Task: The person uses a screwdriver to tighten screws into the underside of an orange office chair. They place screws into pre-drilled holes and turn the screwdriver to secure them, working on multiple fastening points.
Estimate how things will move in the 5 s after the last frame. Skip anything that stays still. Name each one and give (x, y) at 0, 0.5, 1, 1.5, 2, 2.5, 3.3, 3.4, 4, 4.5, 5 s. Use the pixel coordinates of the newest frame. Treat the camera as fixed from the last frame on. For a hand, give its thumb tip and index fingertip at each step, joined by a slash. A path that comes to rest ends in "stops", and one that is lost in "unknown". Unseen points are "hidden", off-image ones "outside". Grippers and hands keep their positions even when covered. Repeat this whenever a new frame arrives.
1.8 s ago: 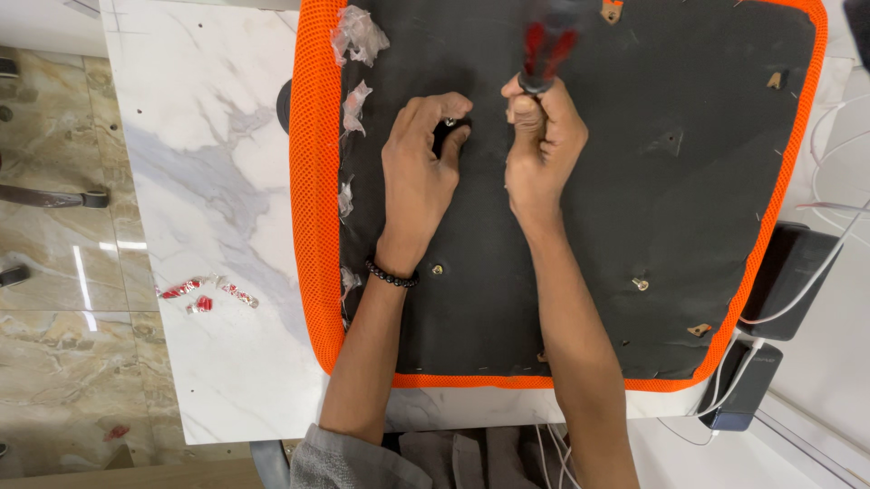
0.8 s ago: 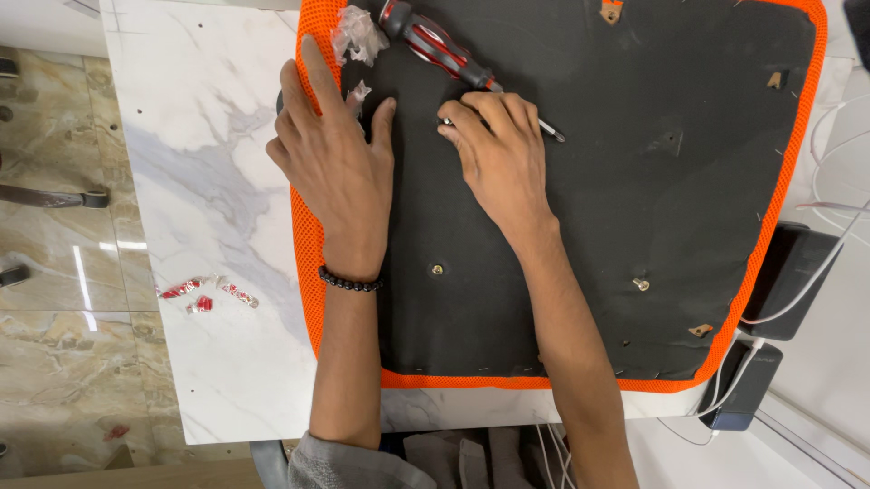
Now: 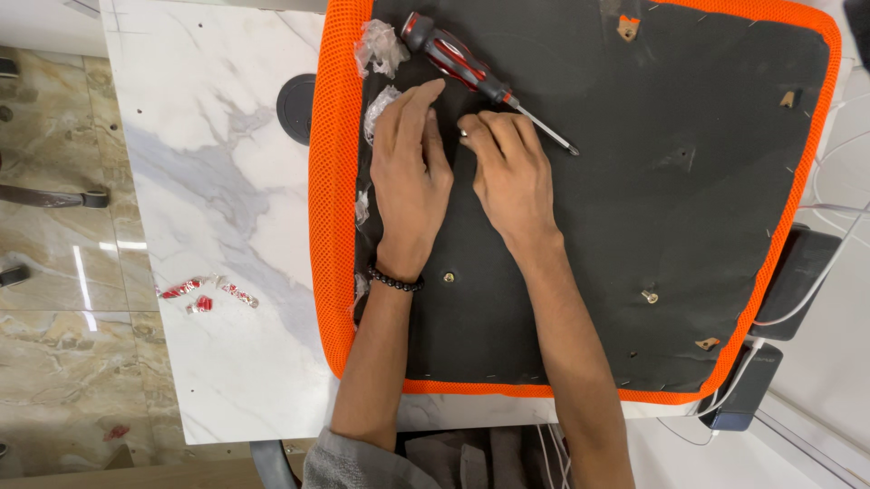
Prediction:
left hand: (431, 118)/(434, 82) (443, 118)/(452, 91) stops

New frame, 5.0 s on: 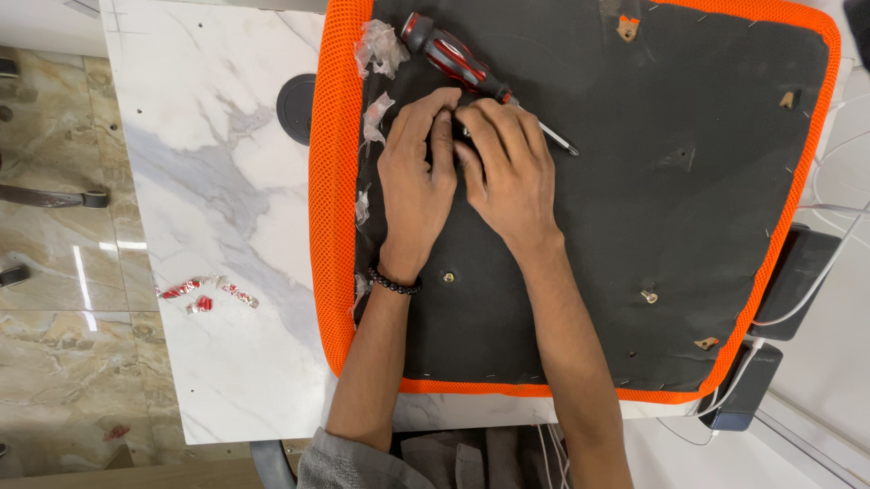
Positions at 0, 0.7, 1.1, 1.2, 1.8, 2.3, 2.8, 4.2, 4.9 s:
left hand: (443, 114)/(453, 91) (444, 114)/(453, 91) (445, 114)/(455, 92) (444, 114)/(455, 91) (444, 116)/(455, 94) (447, 116)/(456, 94) (442, 128)/(458, 93) (459, 140)/(459, 87) (458, 141)/(457, 86)

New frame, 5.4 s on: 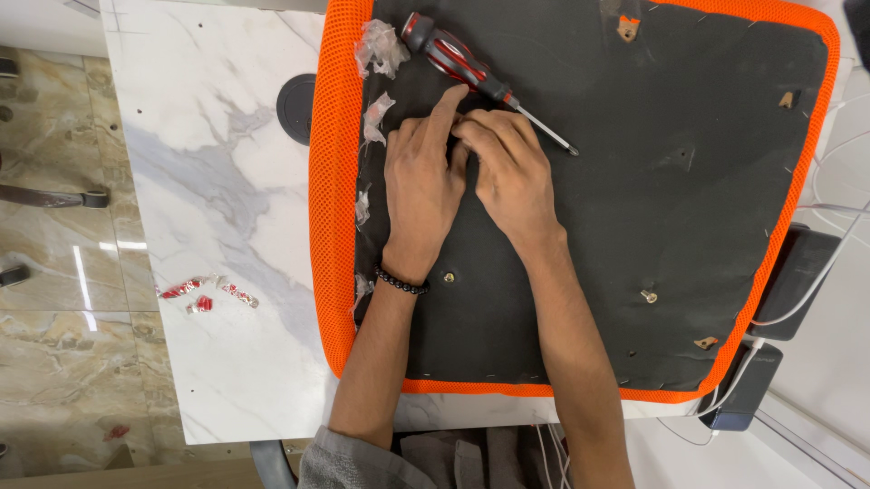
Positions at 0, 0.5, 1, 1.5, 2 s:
metal screw: (464, 129) (463, 132) (463, 129) (495, 141) (732, 137)
left hand: (459, 139)/(459, 86) (456, 137)/(458, 85) (458, 137)/(457, 86) (487, 151)/(487, 111) (532, 153)/(553, 126)
right hand: (471, 132)/(460, 122) (469, 132)/(461, 120) (475, 131)/(462, 125) (491, 138)/(493, 125) (750, 124)/(752, 132)

